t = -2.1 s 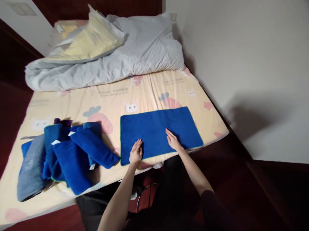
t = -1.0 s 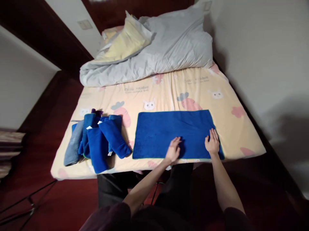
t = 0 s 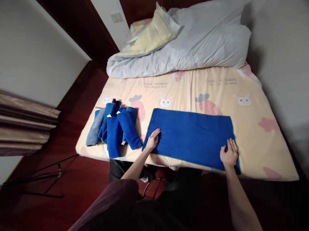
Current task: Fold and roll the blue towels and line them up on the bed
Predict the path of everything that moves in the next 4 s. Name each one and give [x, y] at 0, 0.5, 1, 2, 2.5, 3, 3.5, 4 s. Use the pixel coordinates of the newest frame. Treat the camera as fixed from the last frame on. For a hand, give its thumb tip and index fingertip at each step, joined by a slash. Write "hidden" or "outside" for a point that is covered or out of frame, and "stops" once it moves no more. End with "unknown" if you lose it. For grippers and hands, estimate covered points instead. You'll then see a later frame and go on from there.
left hand: [157, 136]/[162, 131] [188, 142]/[192, 135] unknown
right hand: [225, 147]/[227, 139] [225, 147]/[228, 139] [225, 147]/[227, 139] [170, 125]/[168, 118] [221, 124]/[223, 118] [221, 143]/[222, 135] [222, 152]/[222, 143] [219, 172]/[222, 166]

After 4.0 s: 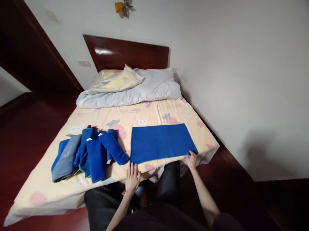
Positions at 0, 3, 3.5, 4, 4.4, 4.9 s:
blue towel with green trim: [162, 142] [164, 140] [168, 142] [169, 116] [159, 120] [153, 141]
left hand: [139, 172]/[137, 163] [162, 120]/[163, 118] [157, 111]/[158, 110] [138, 88]/[136, 87] [118, 91]/[120, 88] [98, 129]/[104, 126]
right hand: [187, 153]/[188, 150] [169, 160]/[167, 157] [194, 147]/[189, 146] [207, 110]/[206, 108] [202, 106]/[203, 103] [196, 128]/[196, 124]

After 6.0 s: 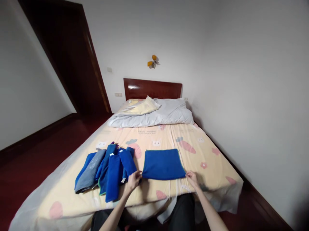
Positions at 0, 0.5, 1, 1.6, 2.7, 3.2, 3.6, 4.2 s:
blue towel with green trim: [163, 164] [163, 167] [165, 177] [164, 177] [163, 179] [162, 168] stops
left hand: [141, 176]/[142, 173] [139, 184]/[141, 181] [143, 195]/[140, 194] [146, 164]/[145, 161] [147, 158]/[149, 157] [144, 151]/[145, 151] [154, 165]/[152, 159] [144, 184]/[143, 176]

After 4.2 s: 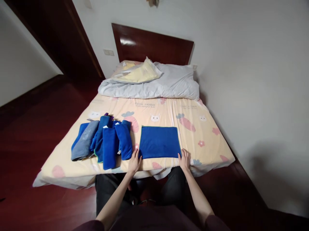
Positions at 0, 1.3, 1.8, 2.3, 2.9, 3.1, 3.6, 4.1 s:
left hand: [141, 155]/[140, 149] [137, 158]/[137, 158] [139, 158]/[139, 154] [137, 158]/[143, 156] [140, 151]/[140, 151] [140, 149]/[139, 149] [140, 153]/[139, 155] [140, 153]/[139, 156]
right hand: [179, 153]/[181, 149] [181, 157]/[182, 160] [182, 155]/[180, 154] [181, 156]/[180, 154] [178, 150]/[180, 150] stops

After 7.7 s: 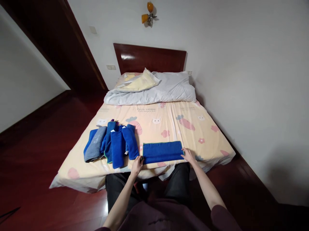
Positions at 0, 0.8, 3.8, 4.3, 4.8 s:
left hand: [143, 159]/[144, 158] [145, 163]/[148, 157] [142, 156]/[143, 154] [142, 156]/[143, 153] [145, 158]/[150, 153]

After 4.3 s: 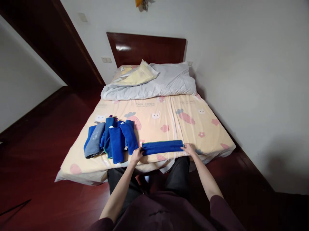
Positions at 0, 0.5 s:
left hand: [142, 151]/[143, 148] [144, 153]/[150, 148]

